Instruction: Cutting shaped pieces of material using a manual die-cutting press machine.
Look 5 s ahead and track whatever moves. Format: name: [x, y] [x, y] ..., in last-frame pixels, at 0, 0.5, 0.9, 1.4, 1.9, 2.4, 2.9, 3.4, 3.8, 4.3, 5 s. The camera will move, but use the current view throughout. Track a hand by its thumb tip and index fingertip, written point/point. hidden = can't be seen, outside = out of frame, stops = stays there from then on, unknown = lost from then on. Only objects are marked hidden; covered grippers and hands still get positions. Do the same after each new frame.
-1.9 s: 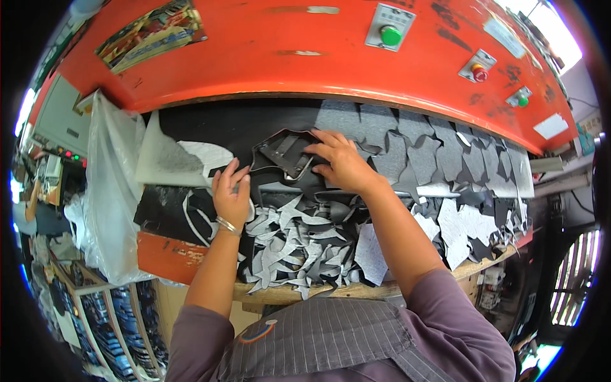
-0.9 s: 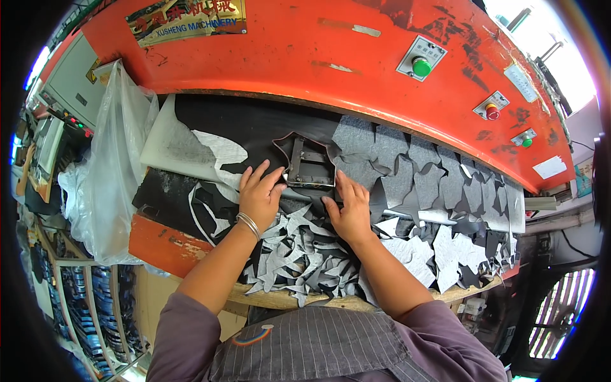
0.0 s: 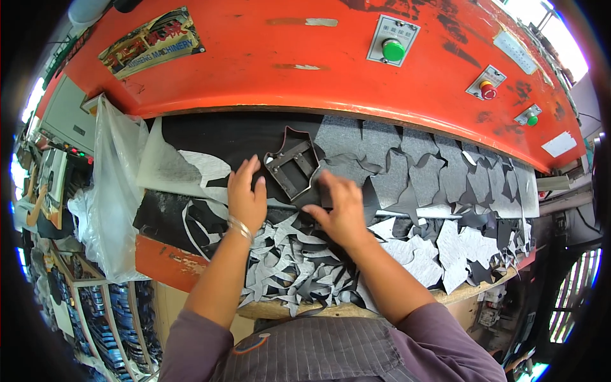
metal cutting die: [293, 164] [292, 163] [290, 160] [290, 158] [292, 163] [291, 161] [294, 172] hidden hidden hidden [325, 164]
left hand: [260, 183]/[256, 162] [280, 202]/[272, 185] [277, 202]/[266, 184] [271, 199]/[267, 184] [282, 206]/[268, 182] [274, 202]/[267, 184] [270, 210]/[255, 191] [498, 231]/[476, 224] [333, 310]/[311, 310] [294, 313]/[284, 308] [306, 172]/[297, 161]
right hand: [308, 210]/[327, 169] [316, 203]/[320, 165] [319, 175]/[312, 120] [318, 180]/[322, 136] [320, 187]/[308, 129] [314, 186]/[320, 130] [351, 209]/[360, 151] [578, 190]/[577, 188] [583, 227]/[581, 214] [305, 318]/[311, 287] [332, 175]/[339, 146]

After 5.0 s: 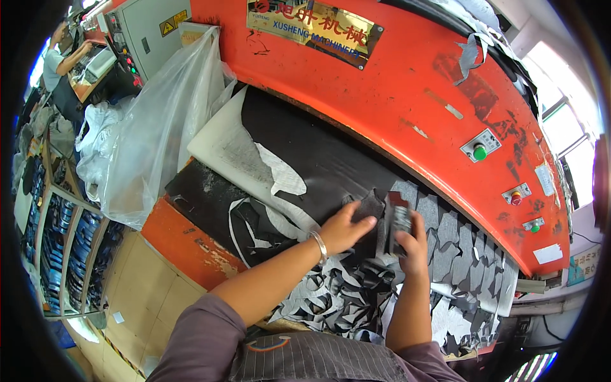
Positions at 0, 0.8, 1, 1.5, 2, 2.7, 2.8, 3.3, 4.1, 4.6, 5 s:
metal cutting die: [396, 224] [356, 265] [368, 222] [336, 175] [340, 176] [329, 172] [329, 173] [331, 181] hidden hidden [330, 189]
black cut fabric piece: [368, 210] [339, 270] [332, 294] [331, 304] stops
left hand: [372, 221]/[356, 203] [343, 264]/[342, 260] [318, 292]/[312, 288] [312, 226]/[310, 199] [308, 213]/[306, 181] [300, 197]/[294, 165] [299, 197]/[294, 167] [299, 198]/[288, 170] [430, 279]/[413, 278] [308, 305]/[302, 303] [306, 288]/[302, 285]
right hand: [399, 234]/[402, 210] [369, 298]/[363, 254] [382, 250]/[346, 209] [356, 181]/[325, 192] [346, 195]/[345, 163] [349, 190]/[349, 162] [347, 191]/[348, 163] [370, 214]/[388, 179] [543, 289]/[541, 283] [306, 330]/[307, 310] [311, 228]/[322, 195]

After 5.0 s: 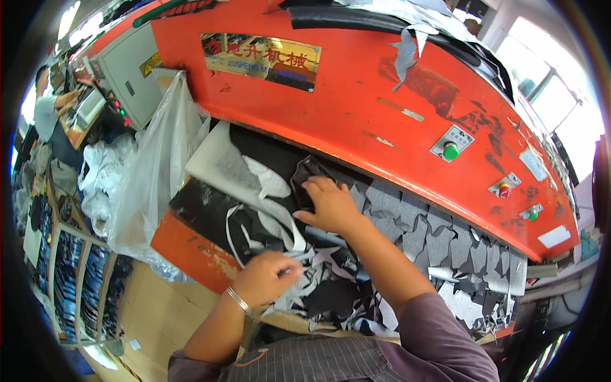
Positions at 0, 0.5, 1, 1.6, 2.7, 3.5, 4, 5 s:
metal cutting die: [310, 180] [305, 193] [355, 157] [353, 154] [351, 187] [347, 176] [345, 171] [334, 168]
light grey cut fabric piece: hidden hidden [301, 259] [312, 266] stops
left hand: [296, 271]/[295, 270] [285, 182]/[310, 190] [301, 241]/[290, 229] [338, 186]/[326, 157] [462, 208]/[452, 202] [312, 314]/[302, 317] [316, 293]/[312, 288] [324, 235]/[323, 229]
right hand: [299, 219]/[307, 189] [300, 226]/[309, 181] [328, 167]/[348, 147] [362, 184]/[372, 166] [543, 220]/[543, 224] [494, 232]/[499, 204] [337, 188]/[349, 166] [323, 192]/[337, 177]

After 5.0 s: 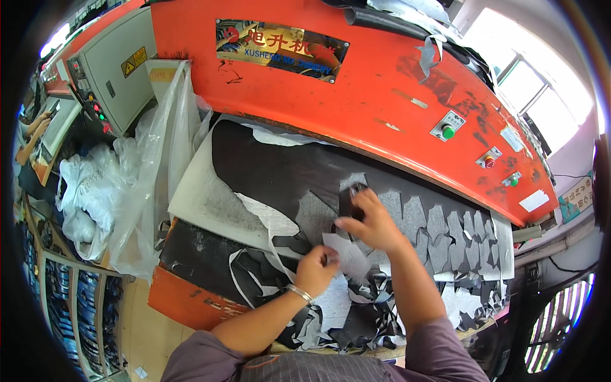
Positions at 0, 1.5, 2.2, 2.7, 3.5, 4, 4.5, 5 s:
metal cutting die: [355, 202] [331, 162] [332, 163] [335, 167] [347, 215] hidden hidden hidden
light grey cut fabric piece: [347, 256] [336, 307] stops
black material sheet: [272, 172] [262, 162] [257, 162] [255, 160] [250, 203] stops
left hand: [339, 266]/[336, 258] [311, 219]/[307, 208] [305, 207]/[305, 197] [304, 205]/[304, 195] [452, 255]/[444, 250] [398, 294]/[381, 301] [384, 314]/[376, 312] [385, 330]/[378, 322]
right hand: [340, 226]/[352, 207] [347, 176]/[347, 154] [346, 177]/[346, 155] [343, 174]/[346, 153] [535, 213]/[533, 210] [531, 224]/[532, 218] [505, 229]/[507, 191] [362, 187]/[371, 157]

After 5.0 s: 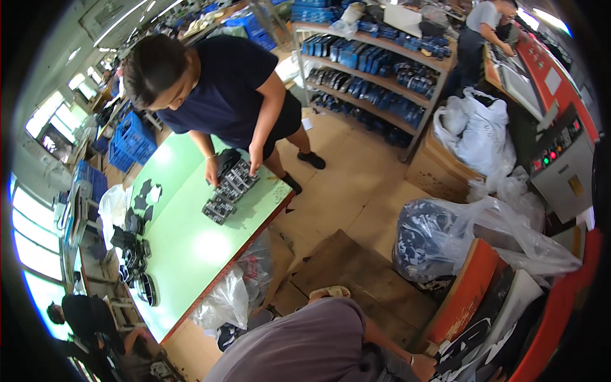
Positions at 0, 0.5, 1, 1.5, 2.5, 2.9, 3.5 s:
metal cutting die: hidden hidden [450, 366] outside outside outside hidden
light grey cut fabric piece: [424, 342] [424, 342] [424, 342] [424, 342] [443, 305] [446, 326] outside
light grey cut fabric piece: [422, 350] [422, 350] [422, 350] [422, 350] [446, 305] [453, 322] [366, 381]
grey cut fabric piece: hidden hidden [448, 356] outside [448, 314] [455, 334] outside
left hand: outside [415, 379]/[417, 374] [428, 369]/[446, 352] outside [440, 317]/[466, 294] [451, 332]/[461, 324] outside
right hand: [502, 365]/[507, 370] [499, 362]/[504, 368] [421, 371]/[431, 370] outside outside outside outside

